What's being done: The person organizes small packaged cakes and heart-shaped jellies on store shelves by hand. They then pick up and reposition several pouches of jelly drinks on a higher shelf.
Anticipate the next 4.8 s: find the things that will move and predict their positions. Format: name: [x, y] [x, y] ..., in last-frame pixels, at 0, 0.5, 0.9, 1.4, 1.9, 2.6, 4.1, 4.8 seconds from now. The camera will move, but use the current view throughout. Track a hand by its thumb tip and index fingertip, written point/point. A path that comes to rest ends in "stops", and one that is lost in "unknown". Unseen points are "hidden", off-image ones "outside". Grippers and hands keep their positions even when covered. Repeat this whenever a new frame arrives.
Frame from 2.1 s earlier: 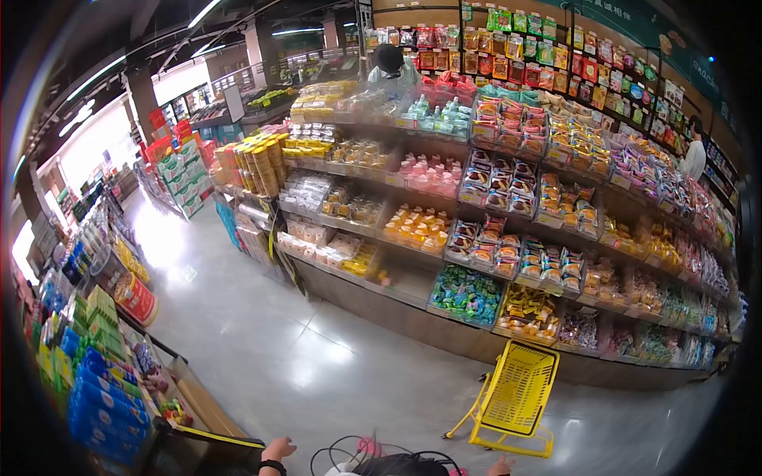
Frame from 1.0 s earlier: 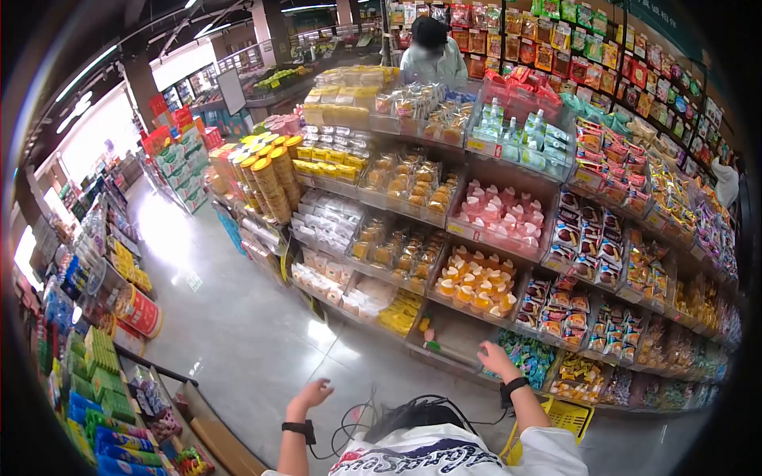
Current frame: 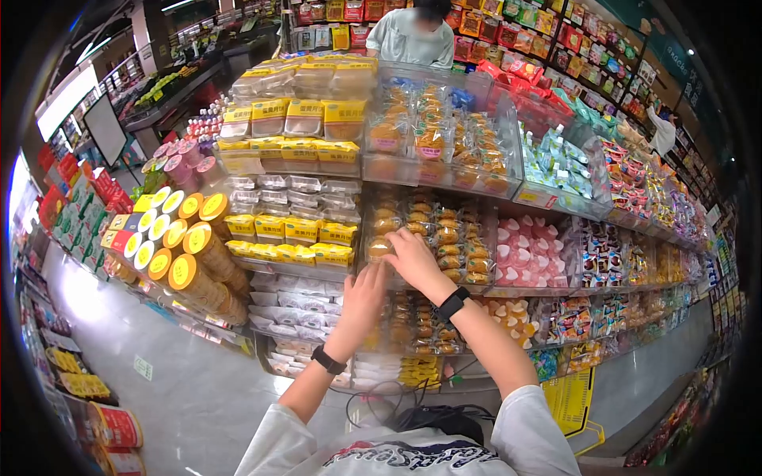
left hand: [381, 290]/[381, 262] [375, 293]/[382, 272] [375, 291]/[383, 268] [379, 294]/[391, 259] [378, 291]/[389, 258] [395, 267]/[381, 237] [398, 255]/[381, 222] [389, 288]/[392, 250]
right hand: [388, 256]/[389, 239] [388, 264]/[387, 250] [390, 260]/[386, 250] [394, 252]/[383, 240] [392, 240]/[389, 234] [395, 237]/[390, 233] [395, 228]/[397, 227] [393, 238]/[394, 238]

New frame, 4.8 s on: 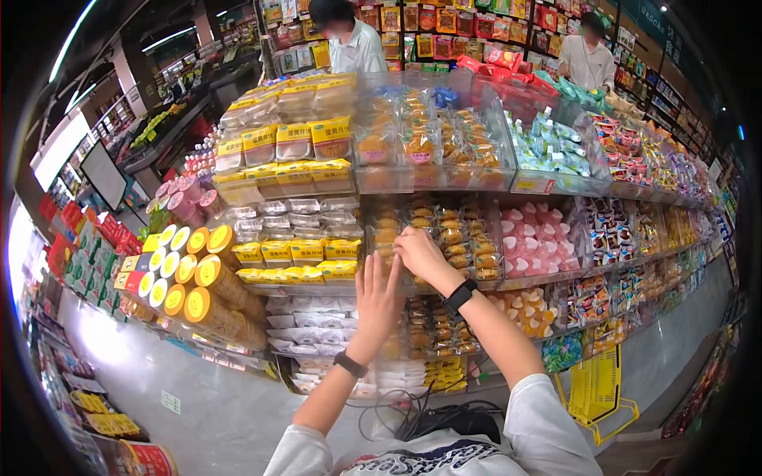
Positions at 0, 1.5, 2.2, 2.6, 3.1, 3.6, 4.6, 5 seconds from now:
left hand: [400, 295]/[396, 258] [398, 294]/[407, 260] [387, 376]/[388, 346] [363, 401]/[364, 377] [396, 361]/[400, 342] [398, 369]/[404, 339] [394, 360]/[390, 349] [389, 355]/[393, 344]
right hand: [398, 246]/[399, 246] [433, 267]/[437, 256] [439, 272]/[447, 241] [460, 327]/[459, 303] [499, 364]/[499, 353] [493, 363]/[490, 355] [408, 342]/[408, 333] [406, 338]/[405, 334]

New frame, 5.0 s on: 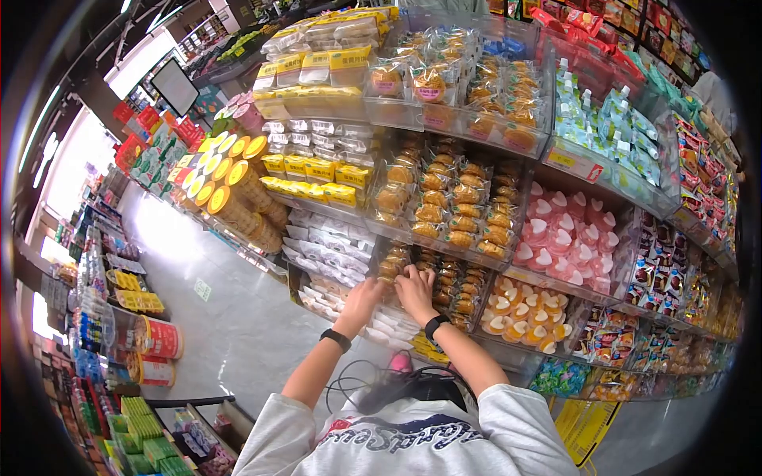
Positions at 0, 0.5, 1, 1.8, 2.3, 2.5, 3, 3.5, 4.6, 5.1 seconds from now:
left hand: [374, 296]/[381, 287] [380, 298]/[378, 280] [338, 306]/[339, 292] [344, 319]/[346, 310] [410, 336]/[415, 328] [444, 334]/[453, 324] [448, 316]/[452, 314] [451, 314]/[449, 311] [455, 311]/[451, 311] [415, 337]/[426, 319]
right hand: [397, 286]/[399, 282] [417, 302]/[417, 289] [416, 297]/[414, 290] [422, 327]/[421, 316] [487, 408]/[489, 406] [500, 430]/[502, 428] [528, 413]/[529, 409] [459, 343]/[460, 322] [464, 341]/[461, 321] [462, 319]/[460, 314]

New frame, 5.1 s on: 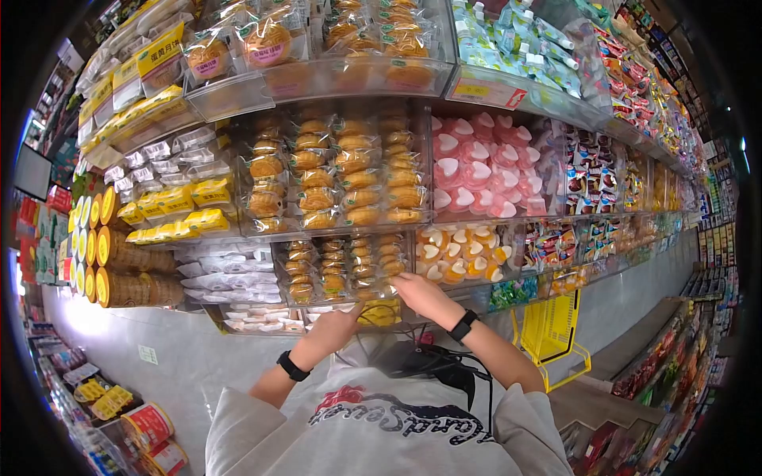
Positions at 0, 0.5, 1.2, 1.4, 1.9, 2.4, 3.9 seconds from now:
left hand: [359, 327]/[361, 303] [357, 325]/[360, 290] [363, 318]/[361, 288] [384, 323]/[371, 298] [462, 347]/[449, 340] [485, 246]/[489, 226] [405, 343]/[393, 330]
right hand: [398, 289]/[393, 283] [379, 284]/[381, 284] [419, 305]/[418, 299] [480, 323]/[481, 313] [538, 384]/[545, 377] [544, 384]/[549, 378] [509, 260]/[506, 242]

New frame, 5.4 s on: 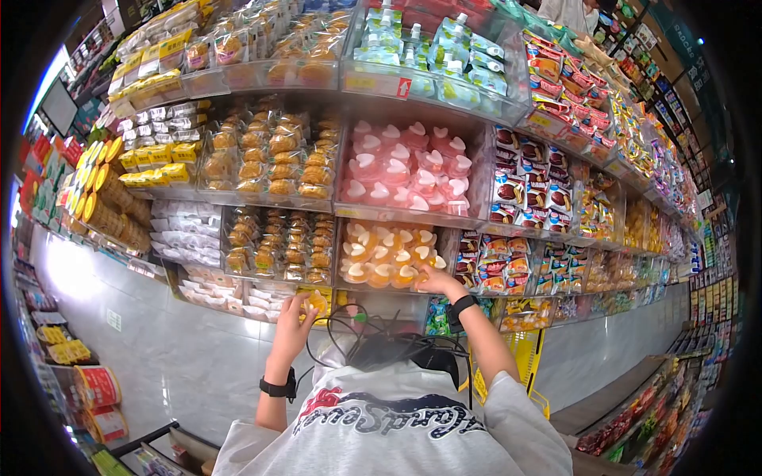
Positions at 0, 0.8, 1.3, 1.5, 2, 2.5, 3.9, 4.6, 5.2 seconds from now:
orange heart-shaped jelly cup: [313, 305] [320, 301] [322, 304] [315, 309] [316, 311] [325, 305] [329, 298] [341, 291] [365, 294]
orange heart-shaped jelly cup: [421, 277] [419, 274] [406, 274] [405, 274] hidden hidden hidden hidden hidden
left hand: [316, 312]/[308, 296] [322, 308]/[315, 291] [322, 312]/[315, 295] [318, 317]/[310, 301] [317, 318]/[310, 303] [324, 313]/[318, 297] [327, 305]/[321, 290] [339, 299]/[335, 282] [364, 303]/[365, 285]
right hand: [412, 286]/[419, 268] [415, 279]/[419, 269] [407, 279]/[405, 265] [405, 279]/[404, 264] [385, 281]/[376, 265] [392, 275]/[386, 263] [436, 274]/[424, 261] [431, 271]/[425, 257] [400, 253]/[398, 236]

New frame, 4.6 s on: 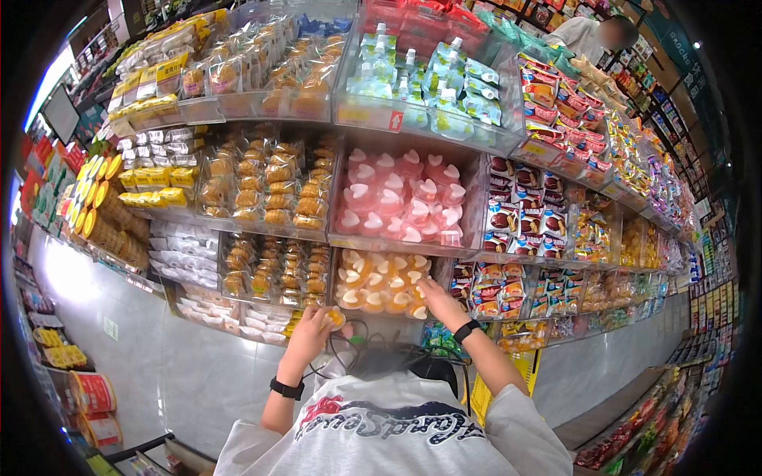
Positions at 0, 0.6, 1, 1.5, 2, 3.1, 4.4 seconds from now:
orange heart-shaped jelly cup: [335, 318] [358, 321] [342, 331] [350, 327] [339, 336] [334, 340] hidden
orange heart-shaped jelly cup: hidden hidden [401, 259] [436, 268] [412, 265] [395, 267] hidden
left hand: [333, 326]/[329, 309] [357, 330]/[359, 313] [342, 343]/[339, 325] [349, 338]/[346, 318] [338, 346]/[335, 326] [334, 349]/[330, 328] unknown
right hand: [425, 297]/[419, 284] [394, 280]/[393, 263] [390, 277]/[393, 258] [435, 272]/[437, 256] [408, 273]/[409, 256] [394, 278]/[388, 266] [357, 275]/[360, 257]

